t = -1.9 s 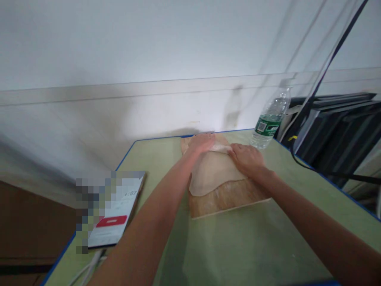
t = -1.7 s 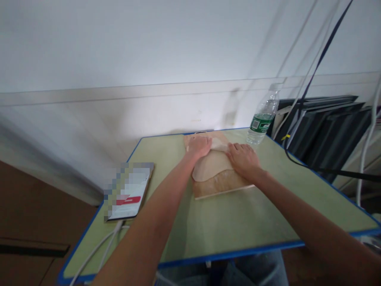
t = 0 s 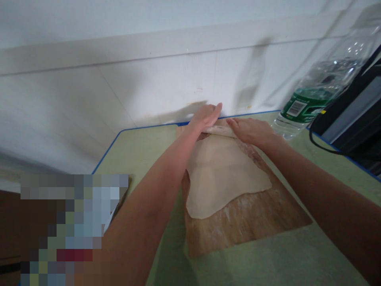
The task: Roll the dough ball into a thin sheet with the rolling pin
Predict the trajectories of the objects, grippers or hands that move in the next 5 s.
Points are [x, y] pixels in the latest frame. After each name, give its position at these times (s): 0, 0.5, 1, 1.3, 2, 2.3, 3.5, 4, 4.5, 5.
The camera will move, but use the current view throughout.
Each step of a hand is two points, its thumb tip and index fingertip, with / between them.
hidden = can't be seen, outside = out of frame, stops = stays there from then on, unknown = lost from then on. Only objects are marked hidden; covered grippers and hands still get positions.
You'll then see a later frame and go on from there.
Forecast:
wooden rolling pin: [223, 131] [225, 126] [223, 128] [224, 137] [238, 124] [248, 120] [274, 102] [308, 86] [281, 104] [280, 99]
pale dough sheet: [220, 168] [220, 168] [220, 168] [220, 168] [220, 168] [220, 164] [231, 174] [321, 115] [219, 195] [217, 183]
left hand: [221, 103]/[217, 116] [224, 96]/[220, 105] [224, 107]/[217, 116] [218, 128]/[213, 123] [182, 140]/[180, 148] [198, 132]/[193, 131] [233, 130]/[240, 131] unknown
right hand: [228, 121]/[230, 125] [233, 117]/[231, 117] [229, 120]/[230, 124] [226, 138]/[229, 133] [256, 139]/[257, 138] [265, 135]/[264, 135] [287, 128]/[284, 125] [312, 122]/[302, 117] [291, 128]/[283, 126] [292, 126]/[282, 127]

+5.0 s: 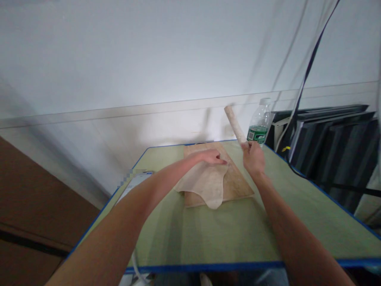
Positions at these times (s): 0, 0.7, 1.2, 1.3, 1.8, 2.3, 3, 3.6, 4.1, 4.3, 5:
wooden rolling pin: [238, 130] [241, 129] [245, 135] [243, 133] [237, 134] [222, 143] [206, 165] [204, 162] [205, 160] stops
pale dough sheet: [208, 180] [213, 148] [203, 161] [206, 159] [205, 166] [204, 165] [205, 171] stops
left hand: [225, 164]/[216, 163] [209, 129]/[201, 132] [214, 116]/[209, 119] [207, 124]/[205, 126] [217, 168]/[215, 159] [223, 188]/[217, 171] [196, 159]/[194, 164] [196, 155]/[196, 160] [197, 151]/[198, 155] [198, 150]/[199, 154] [198, 145]/[198, 151]
right hand: [244, 143]/[244, 145] [247, 144]/[246, 144] [248, 146]/[247, 146] [248, 145]/[247, 146] [244, 147]/[243, 147] [232, 152]/[232, 151] [213, 166]/[213, 164] [208, 162]/[209, 157] [206, 156]/[207, 152] [206, 154]/[206, 151] [205, 148]/[206, 147]

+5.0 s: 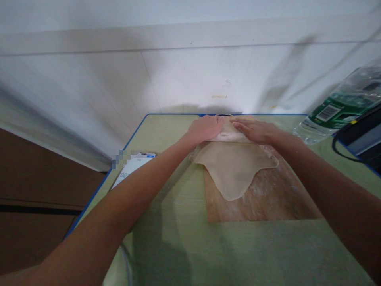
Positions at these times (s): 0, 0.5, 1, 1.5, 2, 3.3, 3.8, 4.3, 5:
wooden rolling pin: [230, 137] [231, 133] [232, 131] [232, 131] [234, 134] [234, 129] [232, 128] [231, 127] [230, 122]
left hand: [222, 118]/[217, 125] [220, 112]/[216, 117] [220, 104]/[214, 113] [218, 106]/[213, 114] [219, 123]/[212, 131] [219, 116]/[212, 122] [218, 113]/[212, 118] [217, 111]/[212, 115] [215, 106]/[212, 106]
right hand: [232, 123]/[228, 121] [234, 117]/[232, 116] [236, 110]/[236, 116] [241, 110]/[243, 118] [251, 128]/[251, 133] unknown

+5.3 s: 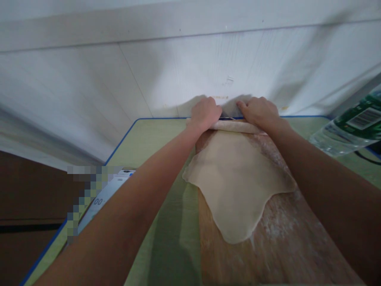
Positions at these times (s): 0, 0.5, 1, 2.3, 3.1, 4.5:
left hand: [215, 107]/[212, 107] [214, 108]/[212, 107] [221, 120]/[211, 130] [220, 118]/[210, 125] unknown
right hand: [236, 102]/[243, 108] [243, 96]/[245, 102] [244, 123]/[242, 127] [240, 120]/[238, 121] [239, 113]/[239, 113] [247, 128]/[245, 132]

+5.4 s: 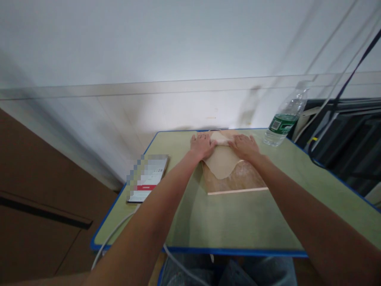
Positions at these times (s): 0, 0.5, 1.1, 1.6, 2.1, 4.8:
wooden rolling pin: [223, 142] [222, 137] [221, 134] [220, 133] [221, 133] [247, 121]
pale dough sheet: [221, 157] [221, 157] [221, 157] [221, 157] [221, 157] [215, 130]
left hand: [216, 141]/[209, 136] [216, 128]/[209, 134] [215, 124]/[209, 129] [210, 125]/[207, 125] [211, 125]/[208, 127] [225, 104]/[225, 101]
right hand: [229, 141]/[232, 138] [228, 130]/[229, 134] [225, 124]/[227, 128] [224, 122]/[228, 125] unknown

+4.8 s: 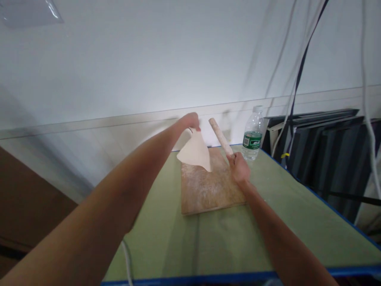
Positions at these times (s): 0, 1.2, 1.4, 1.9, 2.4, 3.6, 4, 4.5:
wooden rolling pin: [223, 141] [227, 139] [222, 139] [211, 168] [206, 172] [207, 166] [209, 163] [208, 162]
pale dough sheet: [195, 152] [210, 176] [209, 175] [209, 183] stops
left hand: [199, 129]/[200, 127] [222, 196]/[219, 179] [229, 220]/[225, 191] [199, 164]/[193, 157] [199, 164]/[196, 169] [198, 150]/[197, 158] [198, 147]/[197, 155] [201, 157]/[197, 163]
right hand: [230, 155]/[231, 158] [232, 154]/[239, 153] [231, 154]/[237, 151] [221, 171]/[219, 166] [214, 166]/[214, 162] [210, 154]/[210, 152] [212, 148]/[211, 148] [214, 156]/[218, 159]

